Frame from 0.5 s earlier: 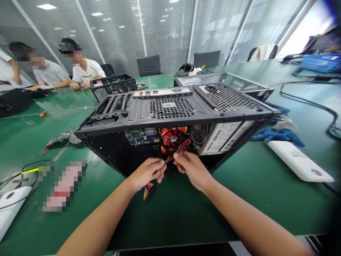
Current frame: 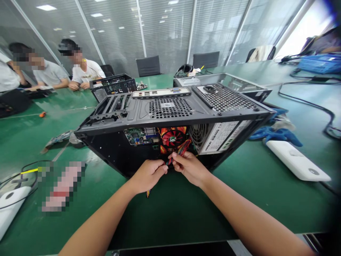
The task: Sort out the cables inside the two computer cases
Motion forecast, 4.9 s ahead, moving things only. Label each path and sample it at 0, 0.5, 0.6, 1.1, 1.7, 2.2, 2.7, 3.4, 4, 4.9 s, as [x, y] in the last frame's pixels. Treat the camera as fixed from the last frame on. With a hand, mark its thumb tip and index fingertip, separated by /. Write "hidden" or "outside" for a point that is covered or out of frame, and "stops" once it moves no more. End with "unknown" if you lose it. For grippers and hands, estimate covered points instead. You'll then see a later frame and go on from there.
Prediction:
multicolored power cable bundle: [169, 162] [169, 162] [169, 162] [165, 169] [171, 166] [168, 172] [172, 175] [170, 177] [166, 174] [172, 165]
left hand: [168, 167]/[163, 176] [166, 167]/[163, 171] [166, 166]/[165, 168] [167, 162]/[171, 173] [174, 171]/[170, 181] [174, 166]/[175, 180] [176, 168]/[179, 179] [179, 169]/[177, 180] [174, 162]/[177, 176] [178, 168]/[174, 178]

